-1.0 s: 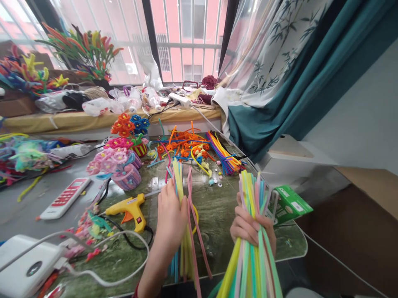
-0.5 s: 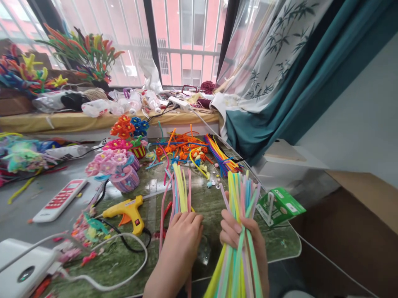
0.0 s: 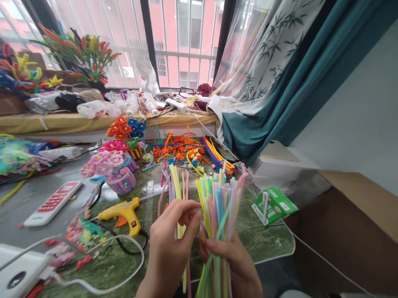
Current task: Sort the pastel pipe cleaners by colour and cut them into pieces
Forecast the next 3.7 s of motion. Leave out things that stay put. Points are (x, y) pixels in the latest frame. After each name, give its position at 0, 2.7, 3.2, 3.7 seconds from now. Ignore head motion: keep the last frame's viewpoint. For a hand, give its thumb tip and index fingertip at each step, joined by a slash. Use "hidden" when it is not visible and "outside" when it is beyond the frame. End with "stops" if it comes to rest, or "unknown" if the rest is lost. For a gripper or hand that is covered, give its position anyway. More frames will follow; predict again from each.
large bundle of pastel pipe cleaners: (219, 236) (236, 239) (272, 249) (316, 272)
left hand: (195, 213)/(199, 210) (190, 275)/(192, 263) (183, 272)/(185, 284) (186, 267)/(188, 279)
right hand: (209, 246)/(204, 222) (231, 220)/(235, 224) (273, 243)/(274, 236) (323, 257)/(318, 246)

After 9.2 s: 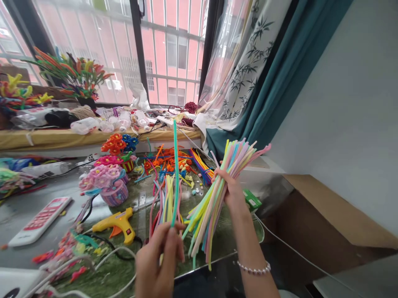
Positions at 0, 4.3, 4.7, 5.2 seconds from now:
large bundle of pastel pipe cleaners: (218, 192) (211, 174) stops
small bundle of yellow, pink and blue pipe cleaners: (168, 211) (168, 211) (171, 203) (171, 202)
left hand: (174, 232)/(180, 230) (161, 211)/(168, 211) (163, 211)/(167, 220) (164, 213)/(170, 207)
right hand: (217, 169)/(222, 165) (183, 206)/(181, 200) (172, 210)/(172, 201) (171, 211)/(177, 199)

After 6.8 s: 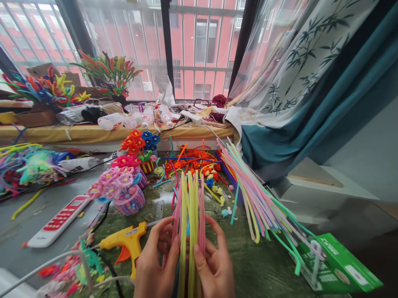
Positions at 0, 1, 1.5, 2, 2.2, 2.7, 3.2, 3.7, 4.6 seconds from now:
small bundle of yellow, pink and blue pipe cleaners: (189, 232) (184, 246) (177, 260) (180, 259) (181, 260) (186, 255) (186, 261) (186, 261) (191, 256)
yellow pipe cleaners: hidden (141, 241) (123, 269) (109, 260) (135, 262) (177, 248) (166, 256) (179, 275) (232, 253)
left hand: (178, 237)/(174, 223) (132, 225)/(135, 237) (114, 242)/(125, 248) (119, 259)/(133, 265) (144, 251)/(143, 284) (188, 255)/(179, 273) (185, 258)/(179, 268) (194, 269)/(185, 274) (179, 262)/(181, 271)
right hand: (199, 245)/(207, 219) (197, 244)/(192, 232) (176, 276)/(165, 276) (182, 269)/(169, 264) (185, 261)/(182, 246) (187, 259)/(187, 239) outside/(178, 256) outside (201, 263)/(200, 245)

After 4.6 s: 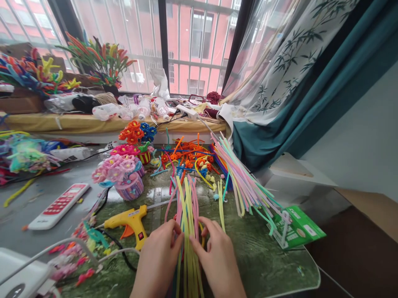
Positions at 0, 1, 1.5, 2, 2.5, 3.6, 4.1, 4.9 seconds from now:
blue pipe cleaners: hidden hidden hidden hidden hidden (179, 231) (170, 225) (227, 226)
left hand: (178, 234)/(179, 241) (178, 237)/(180, 243) (173, 237)/(180, 235) (175, 237)/(177, 242) (176, 237)/(175, 249) (186, 230)/(178, 246) (165, 241)/(158, 260) (226, 239)/(225, 244)
right hand: (196, 234)/(195, 221) (200, 234)/(197, 216) (190, 237)/(195, 215) (195, 237)/(193, 218) (188, 225)/(187, 225) (182, 239)/(180, 244) (192, 231)/(186, 230) (254, 227)/(248, 225)

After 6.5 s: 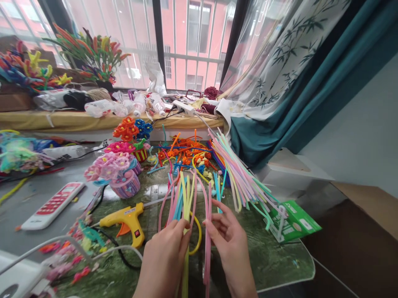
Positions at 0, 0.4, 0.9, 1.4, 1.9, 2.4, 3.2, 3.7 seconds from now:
large bundle of pastel pipe cleaners: (236, 172) (236, 172) (236, 172) (236, 172) (236, 172) (237, 170) (240, 166) (248, 169)
pink pipe cleaners: (208, 228) (217, 230) (253, 224) (228, 228) (230, 224) stops
left hand: (187, 230)/(190, 235) (192, 235)/(194, 227) (189, 234)/(190, 225) (188, 235)/(191, 227) (188, 234)/(192, 230) (187, 235)/(192, 238) (185, 237)/(191, 239) (188, 238)/(192, 240)
right hand: (207, 220)/(210, 204) (219, 227)/(222, 207) (250, 230)/(256, 214) (232, 226)/(227, 231) (231, 187)/(230, 191) (227, 168)/(234, 161) (233, 158)/(237, 155) (241, 154)/(242, 153)

